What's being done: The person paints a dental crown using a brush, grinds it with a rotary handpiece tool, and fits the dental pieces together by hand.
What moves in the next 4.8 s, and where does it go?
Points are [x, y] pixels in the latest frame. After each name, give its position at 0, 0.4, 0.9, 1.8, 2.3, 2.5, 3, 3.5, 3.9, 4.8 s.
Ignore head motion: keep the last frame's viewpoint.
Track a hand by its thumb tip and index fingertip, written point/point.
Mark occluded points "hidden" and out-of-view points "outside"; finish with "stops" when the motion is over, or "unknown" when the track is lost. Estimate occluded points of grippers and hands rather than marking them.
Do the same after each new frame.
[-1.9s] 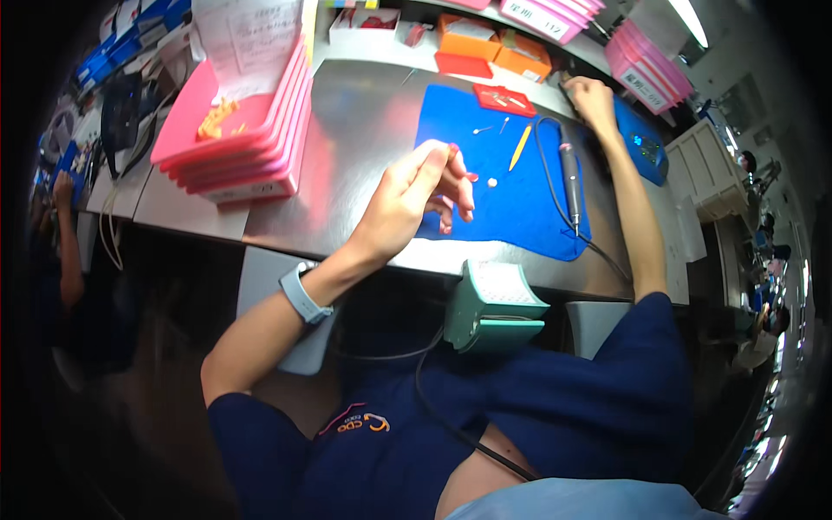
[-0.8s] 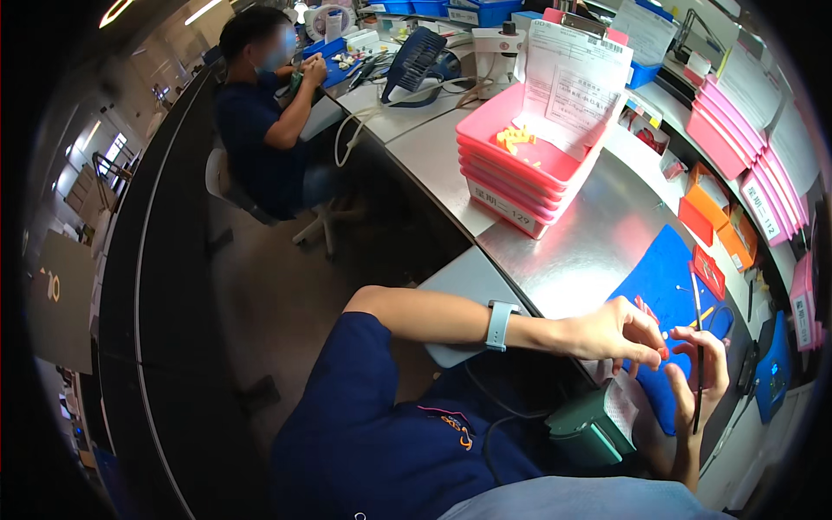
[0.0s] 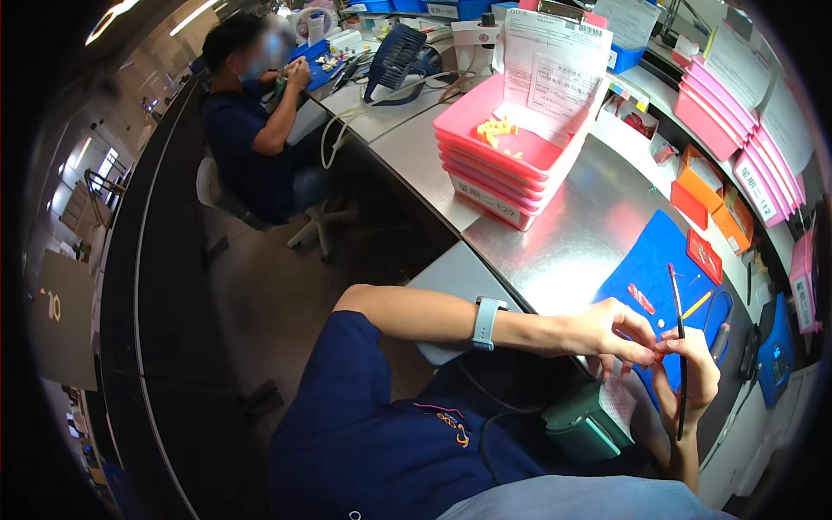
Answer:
black-handled paintbrush with red tip: [682, 351] [679, 351] [680, 359] [714, 353] [714, 357] [718, 357] [703, 366] [699, 369] [700, 367] [689, 377]
small yellow tooth die with red coating: [659, 354] [656, 353] [660, 357] [647, 306] [647, 307] [646, 304] [645, 293] stops
left hand: [646, 361]/[649, 358] [646, 358]/[652, 353] [645, 361]/[650, 363] [638, 310]/[644, 303] [640, 309]/[644, 305] [638, 309]/[642, 304] [640, 288]/[638, 305] [640, 285]/[636, 310] [641, 285]/[635, 312] [641, 282]/[642, 306]
right hand: [660, 360]/[669, 342] [656, 359]/[668, 341] [655, 362]/[673, 345] [718, 343]/[701, 334] [715, 346]/[702, 337] [722, 346]/[708, 337] [700, 365]/[697, 341] [694, 369]/[693, 346] [697, 370]/[694, 348] [683, 376]/[688, 351]

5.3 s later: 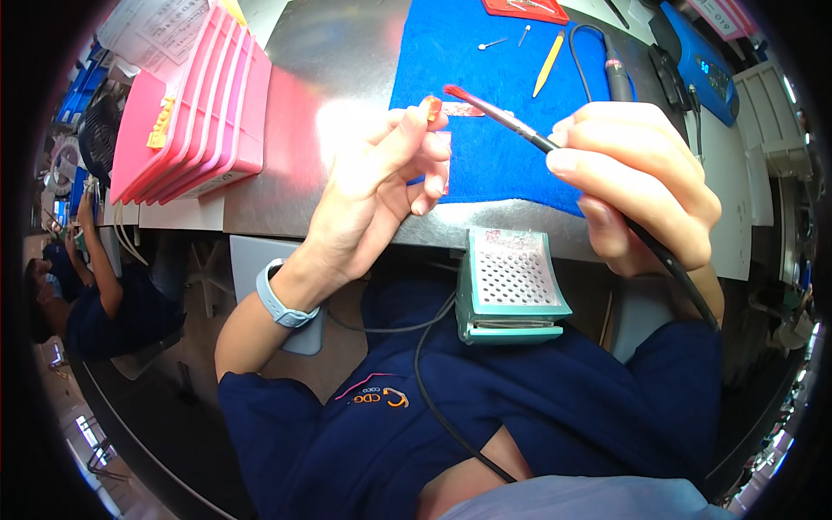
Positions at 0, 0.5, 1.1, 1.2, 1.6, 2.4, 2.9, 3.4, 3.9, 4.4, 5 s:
black-handled paintbrush with red tip: [602, 188] [580, 193] [609, 129] [604, 125] [595, 110] [602, 106] [605, 123] [612, 131] [612, 159] [609, 160] [614, 175]
small yellow tooth die with red coating: [432, 109] [431, 106] [434, 112] [433, 111] [437, 114] [437, 114] [435, 116] [436, 115] [438, 114] [442, 119] [449, 123]
right hand: [579, 190]/[564, 151] [565, 189]/[544, 153] [631, 124]/[576, 103] [625, 115]/[569, 99] [625, 95]/[568, 88] [620, 93]/[568, 83] [622, 113]/[570, 102] [617, 124]/[573, 107] [608, 153]/[571, 125] [601, 164]/[568, 132] [603, 178]/[573, 141]

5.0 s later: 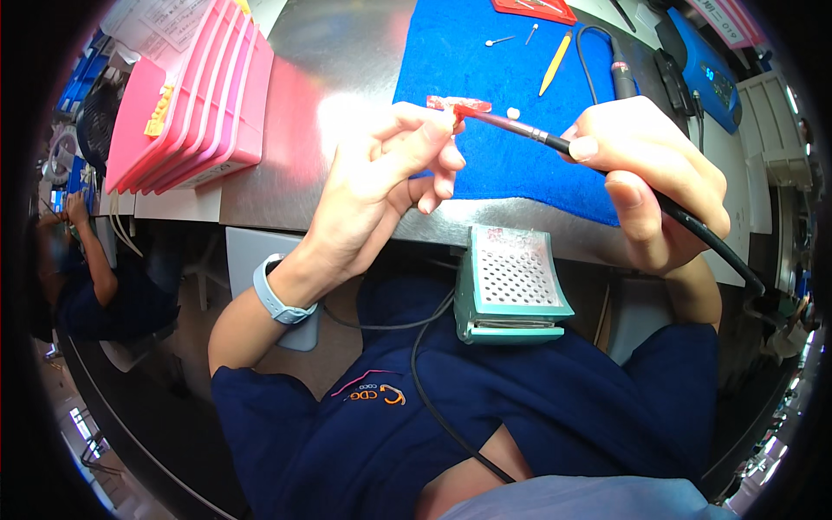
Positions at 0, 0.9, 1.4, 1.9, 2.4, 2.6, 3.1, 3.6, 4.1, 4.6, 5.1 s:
black-handled paintbrush with red tip: [624, 178] [621, 177] [620, 177] [624, 181] [625, 189] [620, 186] [620, 175] [632, 176] [628, 173] [636, 162] [633, 156]
left hand: [432, 122]/[454, 135] [436, 124]/[452, 133] [433, 125]/[450, 132] [435, 124]/[449, 130] [436, 123]/[449, 129] [436, 123]/[449, 129] [434, 123]/[450, 132] [430, 122]/[456, 134] [429, 120]/[457, 134] [432, 122]/[456, 126] [434, 132]/[432, 100]
right hand: [613, 180]/[584, 142] [612, 187]/[584, 144] [611, 185]/[581, 144] [610, 190]/[584, 146] [611, 192]/[581, 146] [612, 191]/[582, 145] [609, 185]/[582, 141] [617, 180]/[589, 140] [617, 181]/[589, 143] [639, 171]/[601, 134] [643, 157]/[603, 127]

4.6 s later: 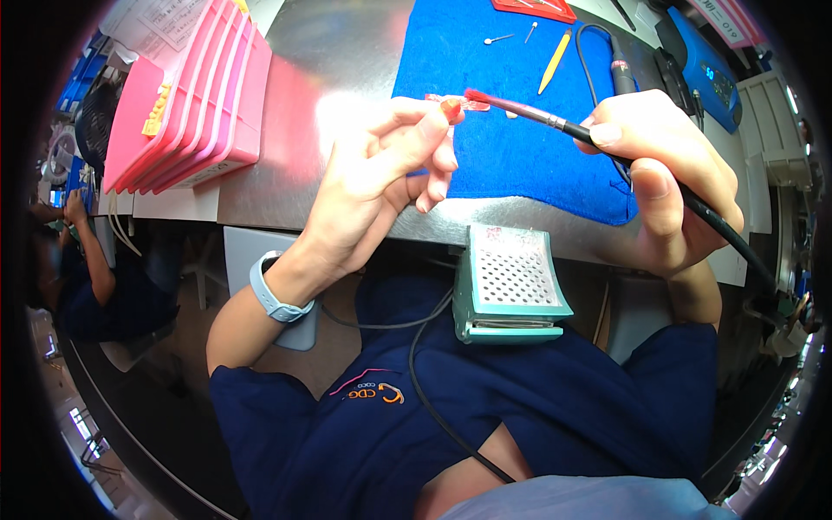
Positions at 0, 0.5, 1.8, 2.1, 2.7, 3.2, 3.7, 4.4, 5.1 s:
black-handled paintbrush with red tip: [637, 162] [634, 156] [636, 171] [638, 181] [640, 186] [637, 186] [633, 176] [623, 179] [627, 182]
small yellow tooth die with red coating: [451, 109] [450, 109] [469, 133] [469, 135] [468, 133] [465, 131] stops
left hand: [431, 121]/[455, 125] [433, 131]/[431, 98] [451, 155]/[457, 127] [458, 146]/[458, 129] [451, 147]/[455, 128] stops
right hand: [640, 171]/[602, 133] [644, 157]/[604, 126] [630, 177]/[592, 147] [627, 176]/[592, 149] [625, 178]/[594, 153] [619, 181]/[586, 153] [616, 177]/[584, 147] stops

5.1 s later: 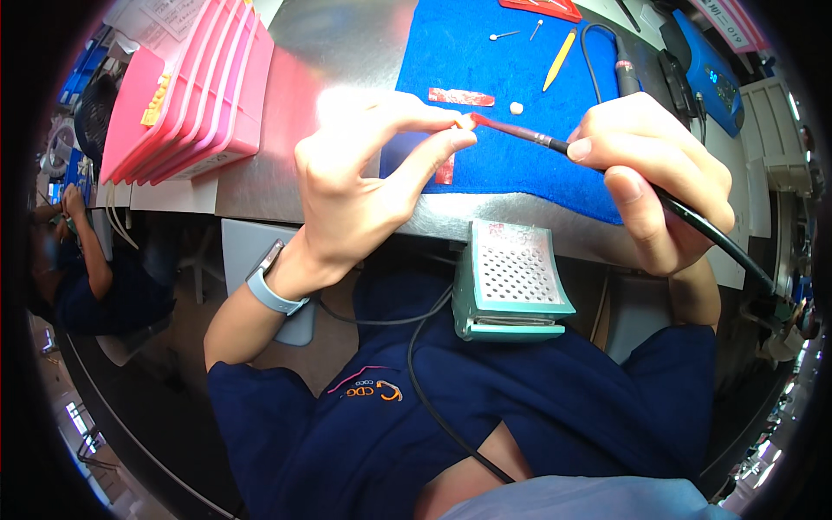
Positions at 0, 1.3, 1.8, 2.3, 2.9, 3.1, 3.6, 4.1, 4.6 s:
black-handled paintbrush with red tip: [633, 181] [618, 163] [626, 162] [635, 159] [651, 151] [673, 70] outside outside [615, 14]
small yellow tooth die with red coating: [467, 122] [445, 98] [450, 102] [459, 104] [461, 103] [445, 90] [450, 90] [454, 90] [418, 55]
left hand: [458, 135]/[455, 119] [414, 90]/[456, 114] [420, 98]/[458, 117] [450, 124]/[456, 104] [451, 128]/[448, 101] [440, 113]/[437, 93] [446, 110]/[448, 96] [455, 114]/[454, 101] [410, 69]/[426, 65]
right hand: [615, 177]/[588, 149] [621, 188]/[589, 143] [634, 189]/[599, 138] [646, 177]/[607, 134] [655, 155]/[618, 117] [633, 65]/[626, 47] outside [623, 9]/outside [566, 39]/[562, 27]

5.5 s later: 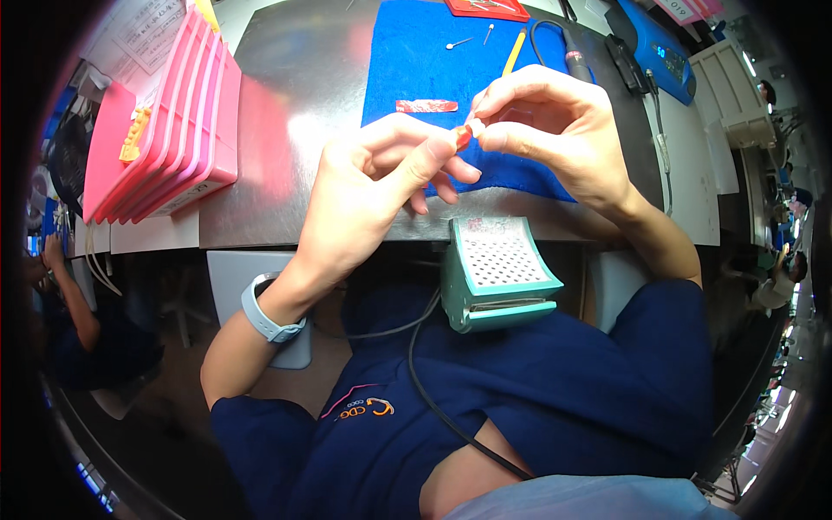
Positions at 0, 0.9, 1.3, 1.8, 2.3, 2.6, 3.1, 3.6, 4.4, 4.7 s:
small yellow tooth die with red coating: [463, 135] [461, 146] [459, 148] [478, 155] [463, 161] [467, 161] [456, 148] [433, 132] [451, 146] [446, 132]
small white dental crown: [476, 127] [468, 138] [463, 136] [473, 144] hidden hidden hidden hidden hidden [457, 145]
left hand: [446, 143]/[461, 145] [448, 148]/[469, 148] [448, 149]/[466, 153] [453, 151]/[464, 150] [444, 152]/[432, 114] [442, 160]/[436, 113] [479, 182]/[470, 109] [460, 142]/[447, 101] [439, 162]/[441, 126] [431, 144]/[434, 119]
right hand: [489, 145]/[483, 111] [486, 151]/[476, 128] [478, 164]/[467, 128] [480, 159]/[476, 130] [470, 165]/[465, 134] [472, 167]/[462, 133] [468, 163]/[448, 145] [447, 136]/[427, 132] [464, 143]/[436, 161] [468, 143]/[448, 135]

